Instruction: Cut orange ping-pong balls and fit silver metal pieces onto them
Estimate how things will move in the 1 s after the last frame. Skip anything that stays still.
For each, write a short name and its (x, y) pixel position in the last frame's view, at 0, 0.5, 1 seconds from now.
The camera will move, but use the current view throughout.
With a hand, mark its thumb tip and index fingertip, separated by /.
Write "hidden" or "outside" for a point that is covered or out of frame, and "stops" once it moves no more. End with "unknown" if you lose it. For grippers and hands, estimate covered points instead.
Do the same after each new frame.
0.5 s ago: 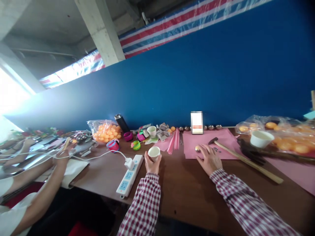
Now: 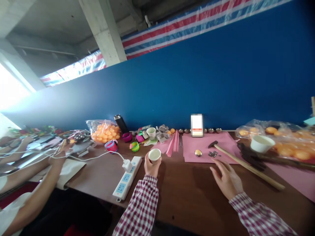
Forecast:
white paper cup: (155, 156) (178, 157) (193, 159)
left hand: (160, 157)/(152, 152) (185, 163)/(178, 151) (198, 168)/(191, 151)
right hand: (212, 168)/(213, 159) (211, 164)/(208, 161) (215, 154)/(211, 150)

